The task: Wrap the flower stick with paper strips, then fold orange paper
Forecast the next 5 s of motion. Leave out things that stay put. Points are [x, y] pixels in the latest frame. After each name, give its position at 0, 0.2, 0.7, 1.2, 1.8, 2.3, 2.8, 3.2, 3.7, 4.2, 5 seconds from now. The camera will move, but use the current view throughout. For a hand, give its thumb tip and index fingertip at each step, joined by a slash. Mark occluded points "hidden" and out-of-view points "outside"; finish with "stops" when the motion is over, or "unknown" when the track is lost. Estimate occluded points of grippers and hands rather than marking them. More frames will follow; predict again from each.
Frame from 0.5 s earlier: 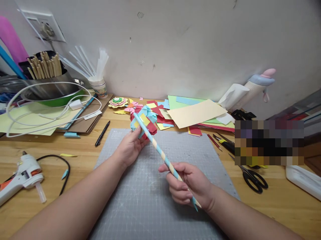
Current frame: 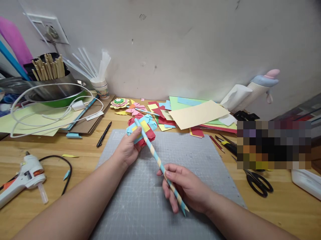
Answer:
multicolored paper flower on striped stick: [149, 145] [150, 146] [154, 144] [163, 150] [164, 151] [157, 154] [185, 130] [167, 140] [150, 145] [160, 137] [154, 135]
left hand: [143, 127]/[145, 126] [145, 128]/[146, 126] [146, 129]/[148, 129] [156, 139]/[157, 138] [156, 139]/[158, 137] [152, 134]/[157, 133] [147, 130]/[158, 132] [142, 129]/[157, 134] [143, 127]/[144, 126] [164, 149]/[166, 149] [165, 146]/[160, 150]
right hand: [165, 171]/[159, 175] [162, 175]/[158, 176] [165, 169]/[164, 164] [170, 163]/[169, 176] [169, 163]/[171, 177] [166, 169]/[161, 181] [186, 146]/[175, 153] [173, 155]/[170, 165] [164, 167]/[164, 181] [169, 160]/[170, 175] [168, 165]/[164, 166]

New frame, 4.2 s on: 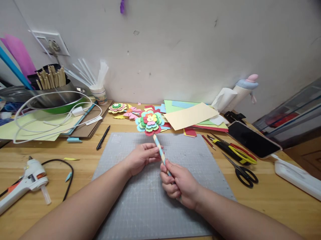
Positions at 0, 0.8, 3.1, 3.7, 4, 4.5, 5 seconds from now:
multicolored paper flower on striped stick: [155, 137] [150, 135] [136, 136] stops
yellow paper flower wand with pink bow: [131, 113] [131, 113] [146, 116] [136, 114] stops
cream paper sheet: [191, 116] [191, 116] [191, 116] [190, 114] [194, 113] [194, 104] [188, 108]
stack of colored paper sheets: [197, 124] [197, 124] [197, 124] [197, 124] [197, 124] [197, 124] [191, 116]
left hand: [159, 147]/[162, 148] [160, 145]/[156, 149] [166, 165]/[164, 170] stops
right hand: [164, 157]/[166, 171] [163, 162]/[160, 164] [154, 128]/[155, 128] [167, 134]/[168, 117] [185, 123]/[180, 118] [185, 110]/[182, 103] [174, 114]/[175, 112]

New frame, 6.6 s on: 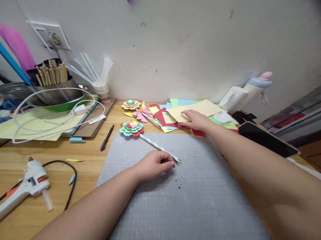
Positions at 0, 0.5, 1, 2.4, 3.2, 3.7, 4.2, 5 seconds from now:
multicolored paper flower on striped stick: [142, 136] [142, 136] [142, 136] [137, 132] [134, 130] stops
yellow paper flower wand with pink bow: [141, 113] [141, 113] [141, 113] [141, 113] [165, 130] [167, 132] [171, 128] [179, 122]
cream paper sheet: [196, 110] [203, 106] [207, 106] [197, 111] stops
stack of colored paper sheets: [198, 116] [192, 111] [191, 110] [203, 121] stops
left hand: [173, 164]/[172, 169] [174, 165]/[172, 170] [173, 164]/[172, 169] [172, 162]/[174, 164] [148, 132]/[150, 139] [142, 134]/[149, 141] [139, 132]/[142, 135] [166, 159]/[167, 163]
right hand: [181, 123]/[181, 114] [187, 116]/[187, 117] [190, 110]/[188, 112] [157, 119]/[159, 117] [194, 155]/[191, 154] [192, 156]/[190, 156] [194, 153]/[193, 153] [199, 147]/[196, 146]

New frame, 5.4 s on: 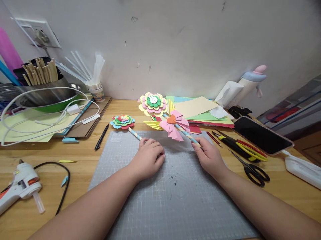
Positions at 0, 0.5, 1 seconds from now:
multicolored paper flower on striped stick: [131, 131] [131, 131] [123, 124]
yellow paper flower wand with pink bow: [171, 121] [165, 125] [143, 113]
left hand: [165, 155]/[164, 159] [137, 127]/[139, 134] [138, 130]/[141, 132]
right hand: [193, 144]/[191, 143] [191, 147]/[188, 145] [157, 120]/[159, 120]

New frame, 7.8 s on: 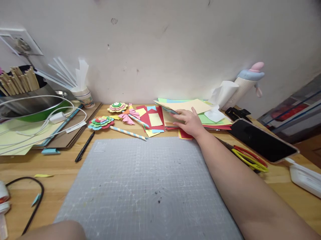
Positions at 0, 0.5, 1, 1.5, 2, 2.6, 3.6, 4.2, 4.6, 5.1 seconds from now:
stack of colored paper sheets: [190, 113] [191, 114] [189, 112] [186, 113] [185, 112] [184, 112] [183, 112] [183, 114] [183, 114] [183, 111]
right hand: [174, 123]/[171, 118] [178, 117]/[178, 122] [175, 121]/[174, 115] [174, 120]/[173, 116] [179, 114]/[176, 115] [177, 116]/[174, 117] [176, 117]/[174, 114] [174, 121]/[172, 116] [174, 120]/[172, 116] [178, 114]/[175, 113]

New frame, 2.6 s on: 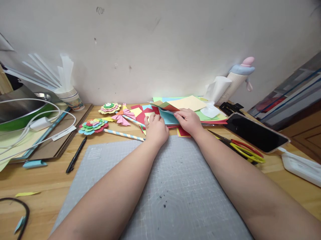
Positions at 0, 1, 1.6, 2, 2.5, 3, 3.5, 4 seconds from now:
left hand: [165, 125]/[166, 123] [161, 125]/[161, 108] [158, 125]/[159, 109] [158, 124]/[160, 109] [167, 122]/[167, 124] [169, 122]/[167, 123] [170, 123]/[167, 122] [170, 119]/[168, 119]
right hand: [175, 114]/[172, 115] [174, 115]/[171, 112] [172, 120]/[169, 114] [172, 119]/[169, 114] [176, 112]/[173, 111] stops

